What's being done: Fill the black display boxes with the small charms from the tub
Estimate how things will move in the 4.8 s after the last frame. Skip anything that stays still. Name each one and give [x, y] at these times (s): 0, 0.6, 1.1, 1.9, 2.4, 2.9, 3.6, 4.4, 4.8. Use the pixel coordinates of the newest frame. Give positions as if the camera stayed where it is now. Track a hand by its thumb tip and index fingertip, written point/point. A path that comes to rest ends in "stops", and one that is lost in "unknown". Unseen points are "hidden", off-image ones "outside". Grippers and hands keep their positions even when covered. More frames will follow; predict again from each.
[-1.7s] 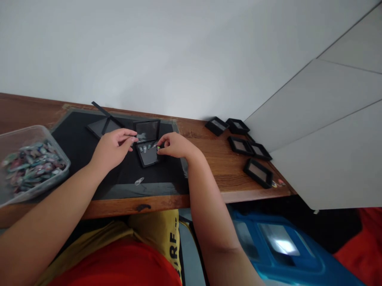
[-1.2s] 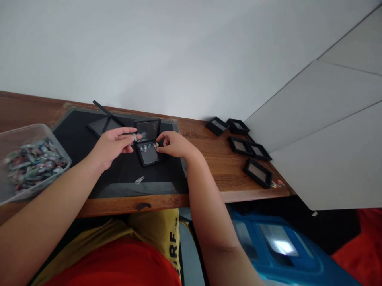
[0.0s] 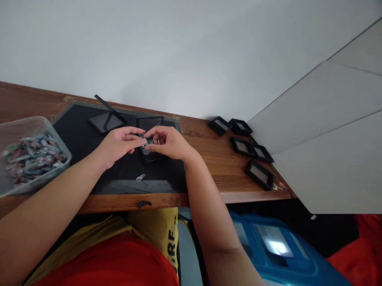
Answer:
teal green nail-shaped charm: [144, 139] [144, 135] [146, 137] [146, 134] [147, 135] [157, 126] [153, 128] stops
left hand: [150, 142]/[145, 133] [145, 136]/[143, 140] [150, 139]/[146, 144] [152, 139]/[146, 139] [150, 137]/[145, 139] [149, 148]/[149, 145] [150, 153]/[150, 148] [149, 152]/[152, 154] [149, 153]/[152, 155]
right hand: [145, 148]/[144, 139] [147, 149]/[150, 140] [146, 144]/[147, 137] [147, 140]/[148, 133] [145, 139]/[146, 135] [155, 129]/[160, 129] [154, 131]/[158, 131] stops

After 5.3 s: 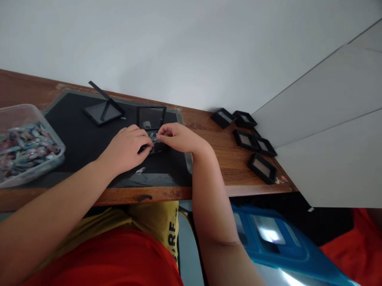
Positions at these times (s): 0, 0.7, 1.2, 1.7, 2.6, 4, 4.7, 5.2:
teal green nail-shaped charm: [153, 136] [155, 146] [155, 145] [154, 145] [150, 145] stops
left hand: [149, 146]/[151, 148] [141, 127]/[143, 130] [144, 139]/[144, 143] [146, 143]/[146, 147] [146, 146]/[141, 145] [140, 144]/[140, 145] [144, 147]/[144, 145] [143, 145]/[143, 144]
right hand: [157, 138]/[159, 141] [159, 146]/[164, 148] [157, 149]/[159, 144] [158, 148]/[155, 145] [154, 147]/[149, 144] [153, 150]/[147, 146] [153, 150]/[148, 146] [152, 148]/[151, 143]

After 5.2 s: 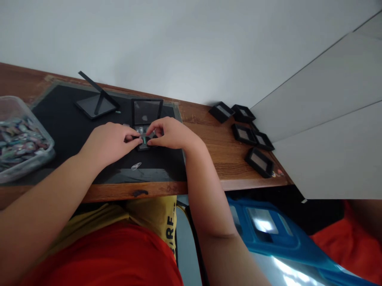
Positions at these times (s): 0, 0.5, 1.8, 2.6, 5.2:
pale translucent nail-shaped charm: [136, 165] [136, 165] [126, 139] [123, 143] hidden
left hand: [139, 140]/[139, 138] [145, 137]/[136, 138] [121, 140]/[120, 128] [122, 140]/[116, 128] unknown
right hand: [149, 143]/[148, 137] [152, 128]/[156, 129] [129, 141]/[128, 137] [127, 150]/[121, 140] [150, 143]/[148, 131]

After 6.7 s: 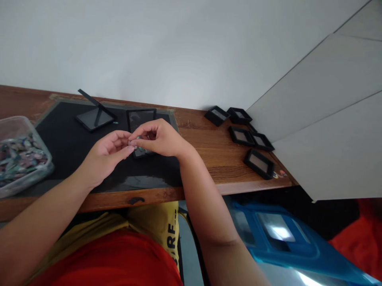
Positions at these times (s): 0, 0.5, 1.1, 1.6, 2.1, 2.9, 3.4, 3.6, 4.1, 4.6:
blue nail-shaped charm: [133, 145] [129, 146] [128, 142] [126, 141] [127, 142] [128, 143] [131, 142] [131, 142] [128, 141] [133, 139]
left hand: [138, 148]/[133, 139] [136, 148]/[132, 140] [132, 144]/[124, 140] [129, 143]/[121, 136] [129, 143]/[118, 134] [133, 147]/[125, 139] [130, 146]/[128, 145] [130, 146]/[127, 146] [130, 145]/[125, 138] [126, 141]/[122, 137]
right hand: [131, 143]/[129, 143] [129, 148]/[127, 146] [128, 145]/[126, 144] [127, 144]/[126, 144] [129, 144]/[129, 145] [130, 144]/[128, 144] [134, 144]/[128, 142] [134, 143]/[128, 141] [129, 147]/[127, 140] [133, 143]/[134, 137]

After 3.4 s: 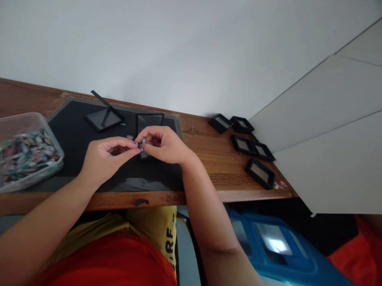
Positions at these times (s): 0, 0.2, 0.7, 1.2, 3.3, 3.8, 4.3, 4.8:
purple nail-shaped charm: hidden hidden hidden hidden hidden hidden [109, 124] [150, 129]
left hand: [139, 149]/[136, 148] [138, 149]/[135, 148] [139, 148]/[133, 141] [136, 144]/[131, 139] unknown
right hand: [142, 147]/[137, 145] [143, 147]/[136, 144] [138, 150]/[136, 143] [142, 146]/[142, 140] [154, 139]/[160, 139] [156, 138]/[160, 139] [151, 140]/[156, 141] [154, 132]/[156, 131]

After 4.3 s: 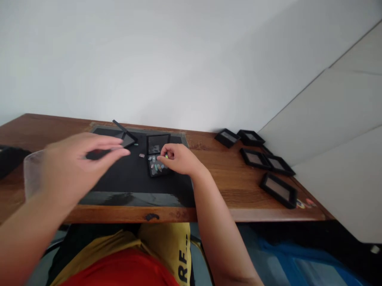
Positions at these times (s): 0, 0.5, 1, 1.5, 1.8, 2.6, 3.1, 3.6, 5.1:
purple nail-shaped charm: [127, 148] [158, 149] [157, 147] [154, 147] [154, 148] [167, 161] [166, 168] stops
left hand: [120, 145]/[116, 138] [159, 148]/[156, 147] [158, 146]/[156, 146] [157, 147]/[155, 146] [156, 148]/[155, 146] [144, 138]/[145, 136] [147, 139]/[149, 141] [150, 144]/[153, 148] unknown
right hand: [159, 159]/[163, 160] [161, 151]/[163, 150] [160, 149]/[161, 151] [154, 148]/[156, 150] [153, 153]/[153, 149] [167, 161]/[166, 163] [168, 171]/[166, 168] [165, 173]/[162, 168] [172, 148]/[170, 150]

